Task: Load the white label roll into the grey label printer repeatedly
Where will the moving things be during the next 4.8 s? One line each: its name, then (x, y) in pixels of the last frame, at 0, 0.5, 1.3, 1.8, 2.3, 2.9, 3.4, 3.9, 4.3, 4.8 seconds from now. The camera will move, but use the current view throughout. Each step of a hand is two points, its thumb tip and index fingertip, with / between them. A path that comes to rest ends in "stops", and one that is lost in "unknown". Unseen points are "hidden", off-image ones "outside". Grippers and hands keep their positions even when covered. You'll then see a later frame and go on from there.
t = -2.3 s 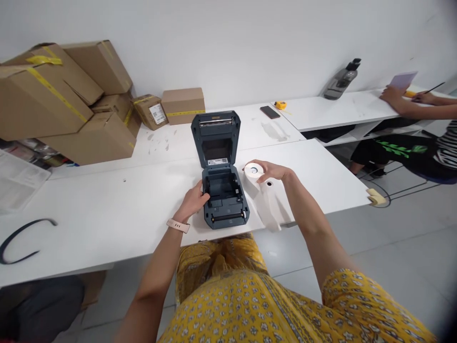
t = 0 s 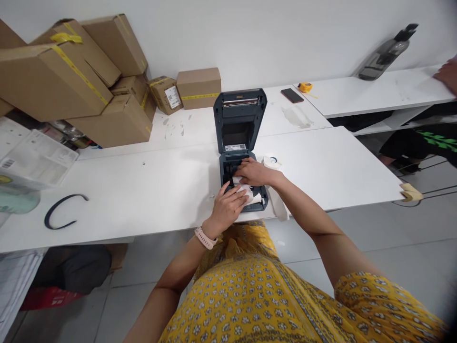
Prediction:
grey label printer: (240, 152) (240, 152) (241, 159) (243, 177) (243, 177) (244, 177) (243, 178) (241, 177) (244, 174) (240, 164)
left hand: (244, 200)/(250, 199) (246, 206)/(255, 201) (245, 216)/(251, 216) (244, 220)/(247, 219) (249, 221)/(239, 194) (244, 222)/(236, 205) (252, 215)/(250, 223) (228, 214)/(234, 223) (220, 204)/(217, 188) (231, 174)/(219, 160)
right hand: (242, 180)/(234, 177) (241, 180)/(235, 178) (255, 108)/(244, 104) (260, 196)/(258, 178) unknown

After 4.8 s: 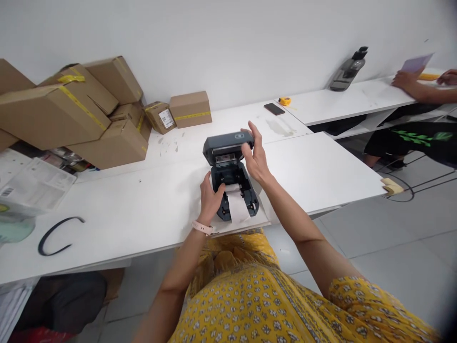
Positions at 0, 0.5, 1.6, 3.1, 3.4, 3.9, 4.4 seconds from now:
grey label printer: (231, 174) (228, 168) (229, 167) (227, 163) (226, 162) (228, 164) (227, 169)
large white label roll: (260, 173) (260, 173) (260, 173) (240, 176) (231, 182) stops
small white paper roll: (232, 189) (232, 189) (312, 185) hidden hidden hidden hidden
left hand: (223, 184)/(211, 172) (223, 187)/(213, 172) (215, 189)/(212, 174) stops
right hand: (243, 146)/(248, 121) (238, 148)/(232, 145) (311, 188)/(302, 173) (246, 189)/(233, 175) (233, 192)/(226, 181) (222, 188)/(220, 178) (229, 121)/(223, 119)

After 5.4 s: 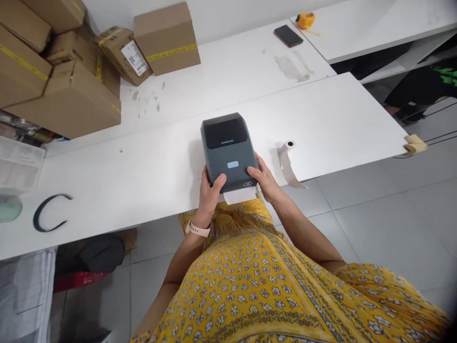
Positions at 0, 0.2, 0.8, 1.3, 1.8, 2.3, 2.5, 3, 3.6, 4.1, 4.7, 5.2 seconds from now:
grey label printer: (229, 153) (229, 152) (229, 151) (229, 155) (225, 152) (229, 155) (229, 153) (224, 140) (222, 129) (223, 126) (222, 130) (223, 131)
large white label roll: (226, 147) (226, 147) (226, 147) (226, 147) (226, 147) (226, 147) (226, 147) (226, 147) (226, 147) (225, 149) (419, 138) (272, 117)
right hand: (247, 167)/(248, 148) (248, 167)/(249, 149) (251, 169)/(257, 145) (247, 178)/(247, 156) (230, 177)/(229, 168) (258, 171)/(253, 148) (258, 172)/(252, 148) (255, 85)/(250, 41) (231, 63)/(232, 38) (226, 161)/(213, 146) (445, 139)/(404, 105) (275, 127)/(266, 102)

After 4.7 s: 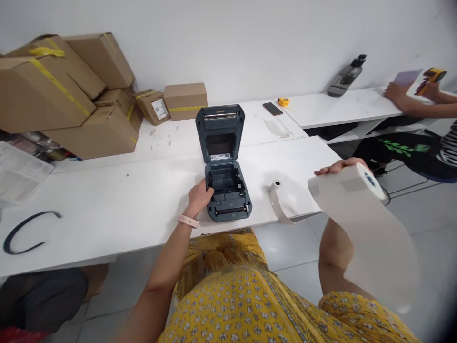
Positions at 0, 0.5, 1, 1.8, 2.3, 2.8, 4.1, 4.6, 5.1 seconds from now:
grey label printer: (223, 167) (223, 167) (222, 166) (224, 162) (225, 163) (224, 162) (224, 162) (224, 164) (227, 185)
large white label roll: (359, 188) (263, 161) (256, 166) stops
small white paper roll: (275, 188) (275, 188) (275, 188) (226, 183) (229, 185) (228, 195) (226, 189) stops
left hand: (208, 189)/(209, 184) (208, 189)/(210, 183) (208, 188)/(210, 184) (209, 190)/(211, 184) (212, 188)/(206, 174) (215, 202)/(224, 181) (230, 217)/(239, 211) (234, 229)/(241, 225) (232, 240)/(241, 232)
right hand: (371, 190)/(345, 165) (265, 169)/(258, 150) (275, 175)/(270, 163) (224, 188)/(220, 183) (220, 188)/(222, 186) (222, 189)/(223, 186) (224, 189)/(223, 187) (247, 104)/(230, 111) (243, 201)/(243, 184)

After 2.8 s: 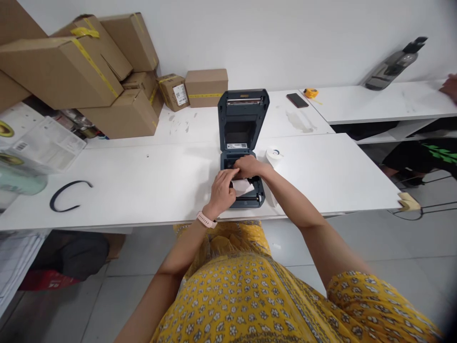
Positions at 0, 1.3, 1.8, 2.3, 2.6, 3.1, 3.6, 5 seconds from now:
grey label printer: (241, 150) (241, 150) (241, 152) (242, 174) (242, 174) (242, 173) (242, 174) (240, 155)
left hand: (228, 188)/(240, 169) (242, 204)/(252, 200) (245, 215)/(252, 213) (243, 224)/(253, 218) (232, 192)/(220, 174) (236, 193)/(226, 177) (247, 207)/(247, 219) (228, 171)/(221, 160)
right hand: (236, 177)/(237, 175) (238, 177)/(237, 175) (277, 86)/(255, 95) (257, 189)/(259, 174) unknown

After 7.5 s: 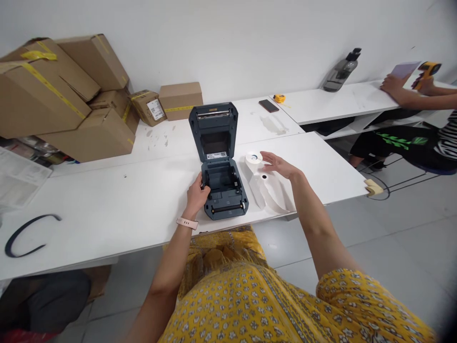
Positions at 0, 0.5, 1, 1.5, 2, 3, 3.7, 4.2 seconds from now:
grey label printer: (219, 163) (221, 163) (220, 161) (220, 159) (218, 163) (225, 185) (224, 190) (219, 191)
large white label roll: (253, 162) (252, 156) (221, 180) (220, 181) (221, 178) hidden hidden hidden
left hand: (207, 187)/(204, 171) (207, 188)/(203, 171) (207, 188)/(203, 171) (206, 189)/(204, 171) (209, 185)/(200, 172) (213, 197)/(210, 187) (219, 233)/(221, 232) (230, 225)/(230, 225)
right hand: (263, 169)/(259, 153) (253, 164)/(249, 158) (224, 190)/(218, 178) (212, 178)/(213, 172) (224, 102)/(215, 110) (239, 196)/(240, 182) (235, 199)/(228, 186) (233, 199)/(230, 184)

